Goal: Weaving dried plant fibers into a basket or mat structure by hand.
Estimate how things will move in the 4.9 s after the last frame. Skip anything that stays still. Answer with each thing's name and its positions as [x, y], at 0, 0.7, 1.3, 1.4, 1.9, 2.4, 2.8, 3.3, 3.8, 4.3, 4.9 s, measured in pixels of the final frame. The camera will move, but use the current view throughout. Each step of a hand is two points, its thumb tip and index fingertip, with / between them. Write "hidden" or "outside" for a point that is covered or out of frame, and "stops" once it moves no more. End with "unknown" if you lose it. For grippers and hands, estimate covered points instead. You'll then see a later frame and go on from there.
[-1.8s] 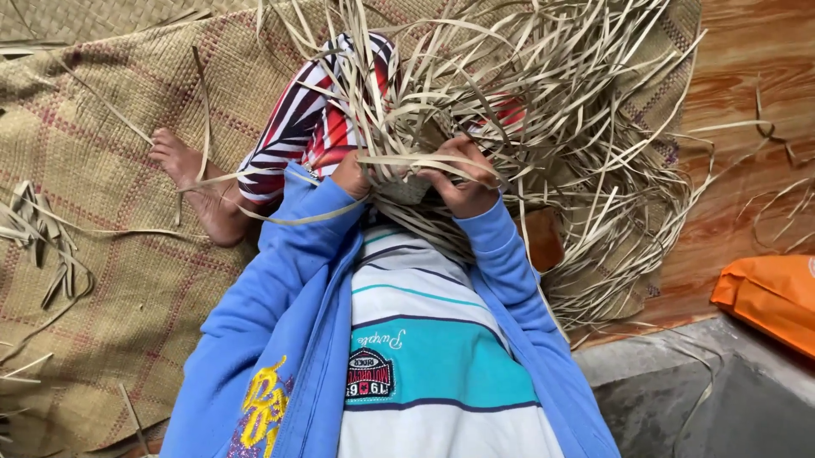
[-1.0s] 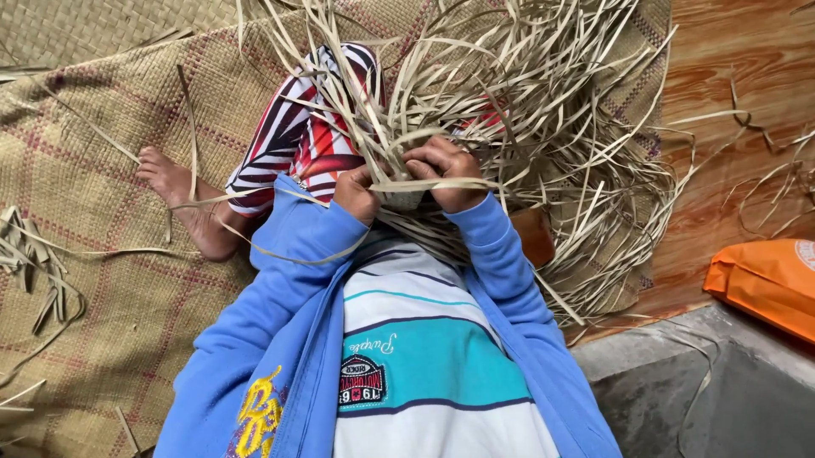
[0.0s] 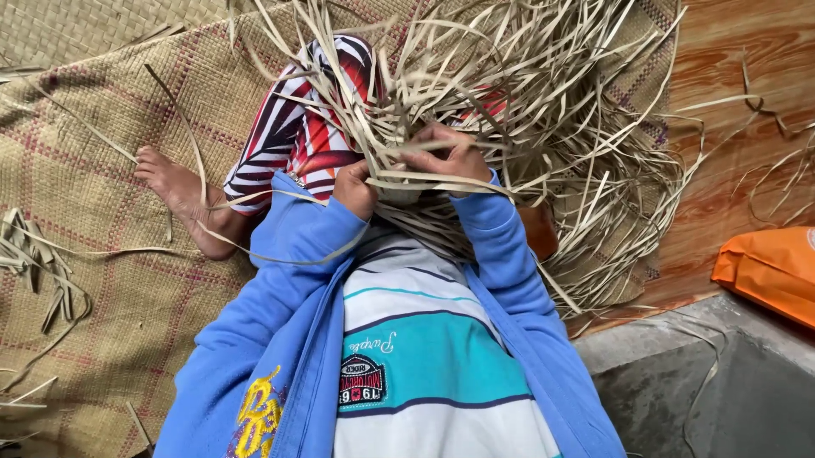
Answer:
partly woven basket with long loose fiber strips: [404, 159] [407, 157] [408, 146] [411, 140] [420, 137] [423, 142] [421, 141] [413, 152] [414, 147] [414, 158] [406, 161]
left hand: [396, 179]/[395, 173] [390, 169]/[392, 166] [397, 166]/[405, 149] [403, 159]/[409, 143] [421, 164]/[415, 148] [417, 148]/[402, 160] [421, 150]/[415, 151] [357, 101]/[351, 90] [348, 150]/[345, 156] [404, 180]/[402, 175] [417, 185]/[412, 181]
right hand: [403, 162]/[407, 155] [423, 166]/[434, 153] [389, 214]/[405, 163] [377, 205]/[404, 169] [429, 185]/[425, 169] outside [547, 218]/[559, 206] [409, 202]/[425, 156] [395, 189]/[423, 149] [386, 218]/[399, 198] [408, 154]/[412, 154]

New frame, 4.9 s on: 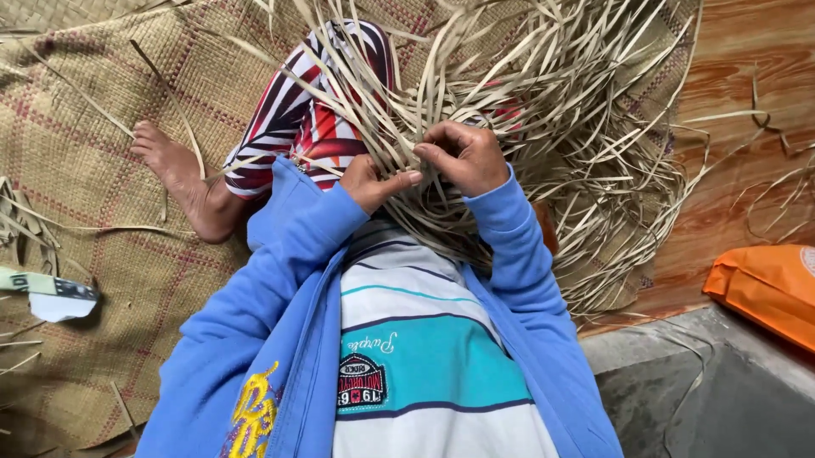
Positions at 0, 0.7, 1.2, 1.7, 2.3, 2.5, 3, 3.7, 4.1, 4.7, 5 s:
left hand: [423, 181]/[417, 176] [422, 175]/[406, 165] [419, 168]/[413, 160] [406, 166]/[405, 162] [415, 171]/[409, 170] [419, 170]/[413, 170] [422, 175]/[419, 170] [417, 167]/[410, 175] [412, 168]/[403, 174] [411, 166]/[405, 170] [403, 160]/[400, 164]
right hand: [417, 149]/[421, 149] [411, 146]/[409, 146] [415, 187]/[438, 160] [434, 154]/[430, 150] [417, 177]/[425, 168] [422, 175]/[429, 159] [430, 149]/[433, 145] [427, 168]/[428, 162] [427, 158]/[429, 154] [419, 156]/[420, 154] [419, 159]/[420, 156]

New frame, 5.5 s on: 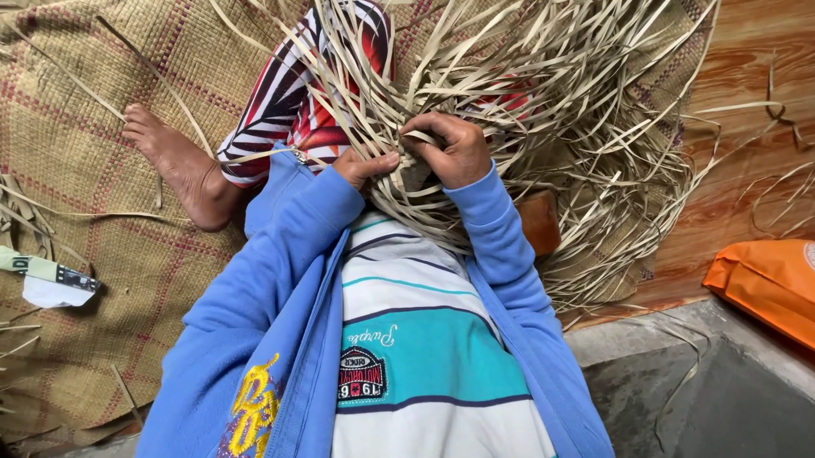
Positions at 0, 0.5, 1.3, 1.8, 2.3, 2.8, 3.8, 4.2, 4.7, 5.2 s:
partly woven basket with long loose fiber strips: [410, 150] [407, 150] [410, 151] [412, 151] [418, 149] [419, 148] [454, 130] [435, 123] [431, 133] [424, 147]
left hand: [401, 161]/[400, 154] [399, 160]/[399, 152] [405, 165]/[403, 160] [406, 169]/[404, 161] [408, 162]/[404, 158] [399, 155]/[399, 152] [452, 152]/[442, 150] [420, 127]/[429, 134] [445, 125]/[435, 140] [398, 169]/[387, 160]
right hand: [405, 138]/[407, 131] [402, 165]/[405, 140] [431, 159]/[425, 143] [405, 161]/[404, 150] [422, 168]/[424, 166] [417, 194]/[408, 192] [457, 156]/[462, 145] [315, 307]/[299, 311] [407, 196]/[447, 147] [423, 179]/[419, 151]

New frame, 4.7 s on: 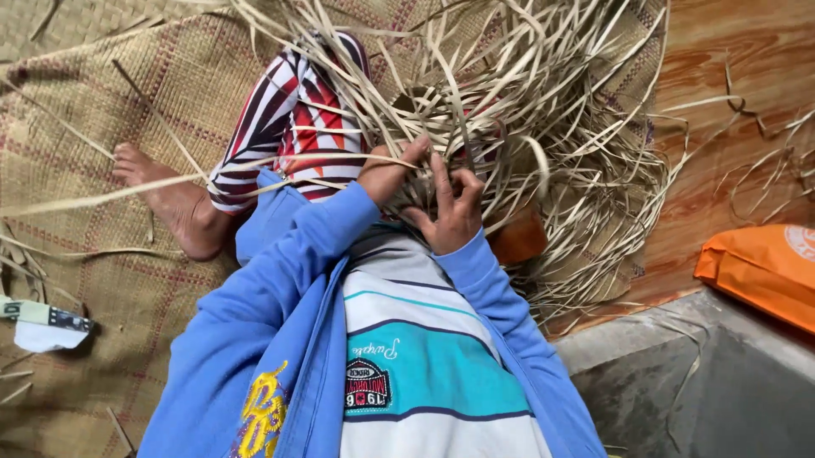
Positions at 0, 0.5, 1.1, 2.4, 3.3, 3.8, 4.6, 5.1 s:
partly woven basket with long loose fiber strips: [418, 148] [411, 161] [416, 162] [420, 150] [428, 157] [416, 159] [405, 160] [409, 146]
left hand: [431, 140]/[423, 155] [386, 183]/[376, 175] [392, 178]/[390, 183] [396, 168]/[393, 172] [377, 170]/[383, 156] [372, 160]/[378, 157] [386, 160]/[379, 166] [388, 160]/[376, 169]
right hand: [398, 209]/[433, 159] [414, 192]/[407, 165] [424, 175]/[427, 146] [407, 185]/[407, 155] [425, 183]/[400, 172] [410, 167]/[409, 160] [398, 187]/[397, 172] [394, 156]/[404, 151]

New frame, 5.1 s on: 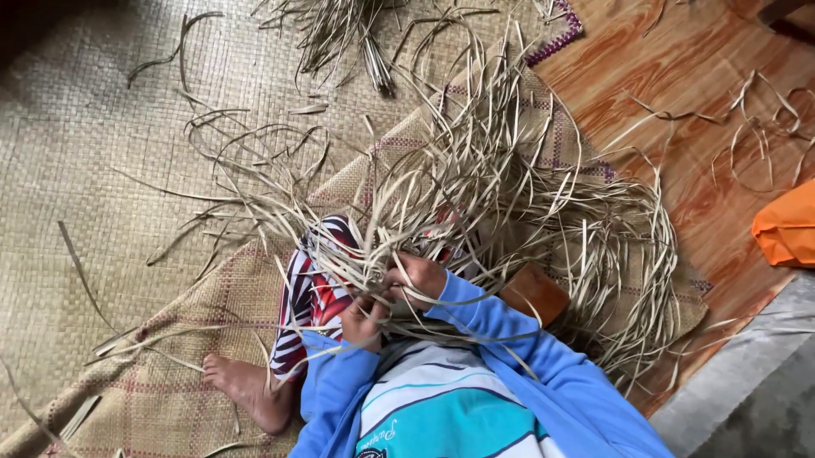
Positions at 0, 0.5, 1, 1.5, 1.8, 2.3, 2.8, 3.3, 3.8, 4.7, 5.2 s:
partly woven basket with long loose fiber strips: [392, 280] [392, 283] [389, 290] [388, 290] [388, 287] [395, 287] [390, 283] [388, 277] [396, 283] [409, 289] [393, 296]
left hand: [387, 297]/[382, 308] [389, 301]/[391, 307] [394, 286]/[392, 288] [400, 289]/[397, 286] [395, 292]/[395, 288] [393, 293]/[395, 290] [401, 290]/[400, 289] [394, 280]/[393, 289] [399, 287]/[399, 291] [409, 283]/[411, 292] [397, 335]/[385, 297]
right hand: [380, 291]/[386, 285] [376, 293]/[380, 286] [396, 302]/[397, 300] [381, 289]/[386, 283] [386, 284]/[387, 280] [395, 321]/[393, 281] [392, 295]/[401, 293] [636, 260]/[589, 240] [407, 305]/[398, 302] [421, 322]/[416, 255] [411, 312]/[383, 292]

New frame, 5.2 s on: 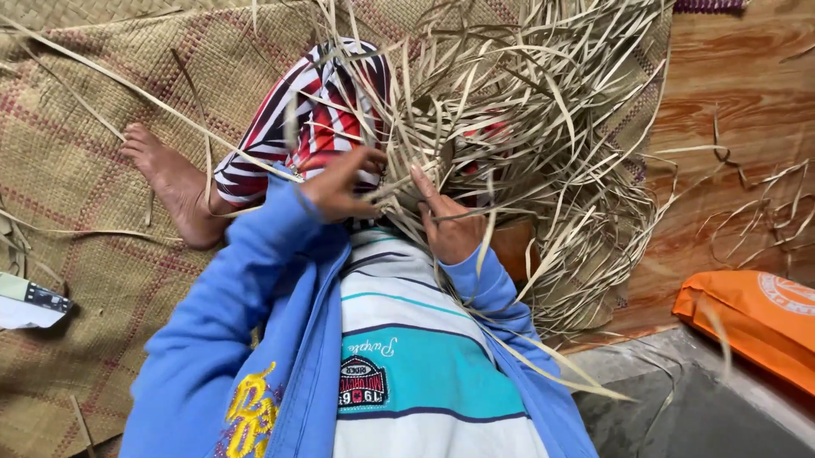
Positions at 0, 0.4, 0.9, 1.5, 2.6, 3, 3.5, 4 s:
partly woven basket with long loose fiber strips: [415, 176] [414, 179] [415, 177] [425, 168] [418, 173] [422, 174] [420, 161] [409, 141]
left hand: [387, 214]/[389, 164] [151, 136]/[129, 117] [395, 181]/[387, 184] [402, 182]/[400, 180] [400, 182]/[406, 181] [411, 183]/[412, 183] [403, 176]/[410, 178] [383, 145]/[389, 139]
right hand: [420, 202]/[412, 165] [420, 202]/[403, 170] [418, 198]/[405, 166] [428, 186]/[463, 138] [406, 188]/[408, 189] [441, 163]/[430, 153] [423, 199]/[416, 179] [411, 135]/[423, 129]

